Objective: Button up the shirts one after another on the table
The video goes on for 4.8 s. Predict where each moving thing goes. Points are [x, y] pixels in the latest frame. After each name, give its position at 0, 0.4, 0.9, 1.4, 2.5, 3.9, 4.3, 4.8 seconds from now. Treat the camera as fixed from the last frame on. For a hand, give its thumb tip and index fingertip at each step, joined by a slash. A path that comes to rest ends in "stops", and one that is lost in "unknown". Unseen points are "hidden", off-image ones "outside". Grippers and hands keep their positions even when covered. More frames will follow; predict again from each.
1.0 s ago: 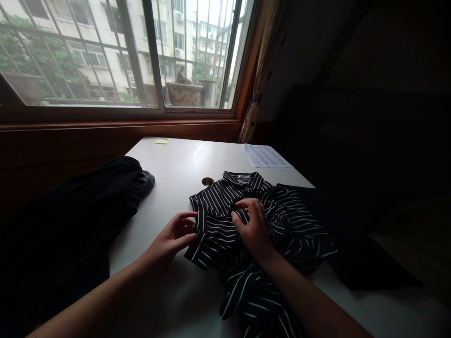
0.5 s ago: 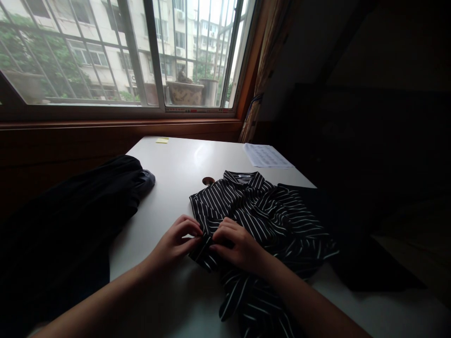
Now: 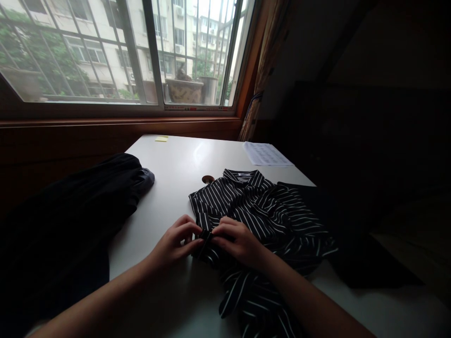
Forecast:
left hand: [203, 240]/[203, 237] [204, 239]/[202, 242] [206, 243]/[201, 246] [206, 245]/[210, 240] [204, 247]/[210, 241] [202, 256]/[206, 252] [198, 256]/[206, 251] [201, 256]/[199, 262]
right hand: [214, 240]/[212, 240] [213, 240]/[214, 240] [209, 249]/[209, 241] [217, 245]/[214, 245] [219, 245]/[213, 249] [218, 256]/[213, 257] [220, 256]/[214, 254] [219, 260]/[212, 257]

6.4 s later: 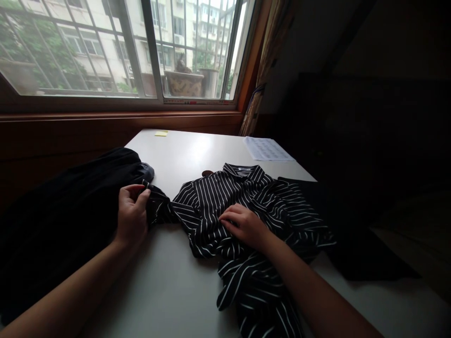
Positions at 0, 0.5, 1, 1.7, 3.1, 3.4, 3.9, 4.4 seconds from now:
black shirt with white stripes: [251, 235] [252, 235] [253, 233] [244, 236] [240, 235] [240, 239] [234, 247] [231, 263]
left hand: [149, 189]/[143, 187] [146, 188]/[151, 184] [122, 190]/[121, 187] [197, 242]/[208, 221] [149, 213]/[161, 211] [198, 273]/[210, 251] [167, 310]/[166, 321] [180, 326]/[186, 333]
right hand: [223, 222]/[220, 221] [224, 221]/[220, 222] [224, 222]/[220, 222] [217, 218]/[215, 219] [363, 201]/[358, 197] [266, 278]/[250, 257] [299, 299]/[299, 319] [249, 237]/[239, 230]

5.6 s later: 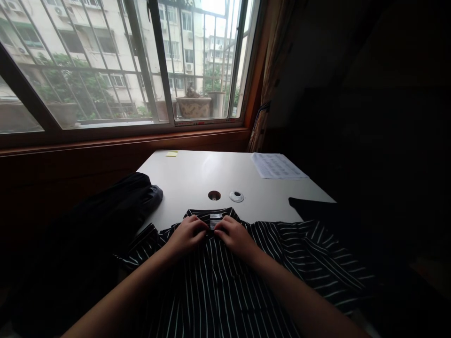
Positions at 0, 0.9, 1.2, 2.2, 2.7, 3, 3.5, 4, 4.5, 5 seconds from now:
black shirt with white stripes: [222, 286] [218, 265] [217, 265] [218, 266] [219, 267] [219, 267] [219, 268] [218, 267] [218, 265] [215, 262]
left hand: [205, 231]/[209, 230] [197, 222]/[201, 215] [197, 219]/[201, 220] [212, 237]/[216, 236] [211, 239]/[212, 237] [211, 237]/[210, 238] [208, 231]/[209, 233] [209, 238]/[210, 236] [210, 240]/[207, 238] [208, 235]/[207, 233]
right hand: [218, 231]/[216, 233] [222, 227]/[218, 229] [224, 223]/[219, 222] [222, 230]/[214, 230] [222, 233]/[214, 230] [224, 232]/[215, 228] [217, 241]/[213, 235] [221, 234]/[215, 233] [221, 236]/[215, 234] [221, 235]/[216, 230]

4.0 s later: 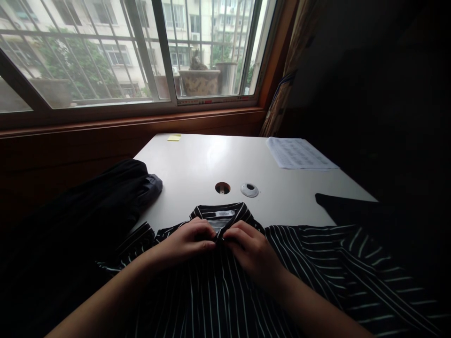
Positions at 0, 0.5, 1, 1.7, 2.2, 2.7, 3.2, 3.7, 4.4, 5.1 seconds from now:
left hand: [216, 247]/[216, 242] [216, 249]/[212, 244] [214, 241]/[212, 237] [214, 238]/[216, 232] [211, 234]/[224, 228] [212, 233]/[215, 235] [210, 230]/[212, 234] [207, 228]/[210, 232] [214, 237]/[214, 241] [215, 246]/[219, 242]
right hand: [231, 240]/[223, 239] [230, 243]/[223, 241] [230, 241]/[225, 236] [237, 230]/[232, 229] [238, 228]/[234, 227] [240, 228]/[235, 228] [241, 233]/[233, 233] [228, 253]/[225, 251] [225, 247]/[220, 251] [227, 244]/[221, 242]

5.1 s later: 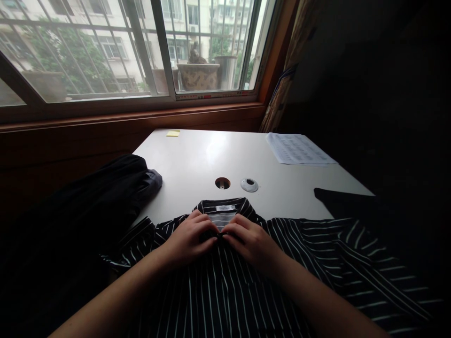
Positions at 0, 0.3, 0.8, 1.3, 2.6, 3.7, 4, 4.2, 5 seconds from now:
left hand: [217, 240]/[220, 236] [217, 240]/[220, 237] [217, 242]/[220, 240] [216, 242]/[217, 242] [216, 238]/[218, 237] [212, 226]/[213, 227] [207, 220]/[209, 218] [208, 221]/[210, 218] [232, 262]/[226, 265]
right hand: [228, 237]/[223, 235] [227, 239]/[223, 238] [229, 241]/[227, 240] [228, 243]/[226, 242] [231, 243]/[225, 242] [238, 232]/[234, 230] [245, 218]/[245, 211] [243, 219]/[245, 208] [243, 220]/[240, 213]

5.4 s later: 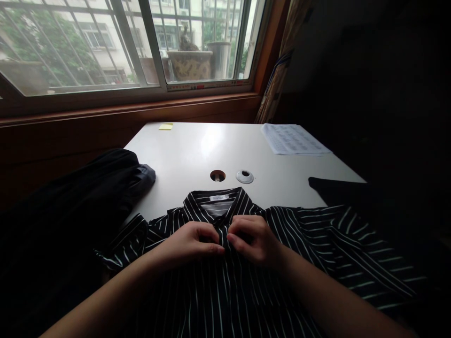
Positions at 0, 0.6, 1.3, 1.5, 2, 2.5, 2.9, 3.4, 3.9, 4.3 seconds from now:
black shirt with white stripes: [228, 273] [227, 281] [230, 280] [231, 279] [232, 282] stops
left hand: [226, 252]/[221, 253] [224, 252]/[220, 252] [225, 253]/[218, 256] [226, 254]/[219, 256] [227, 253]/[219, 258] [227, 251]/[221, 253] [228, 252]/[225, 254] [218, 251]/[221, 251] [214, 241]/[220, 241] [213, 234]/[221, 227]
right hand: [231, 238]/[234, 243] [232, 244]/[233, 247] [230, 255]/[230, 260] [230, 255]/[231, 260] [229, 254]/[231, 258] [233, 247]/[234, 250] [235, 248]/[224, 245] [243, 240]/[236, 242] [245, 241]/[238, 233] [241, 249]/[233, 241]

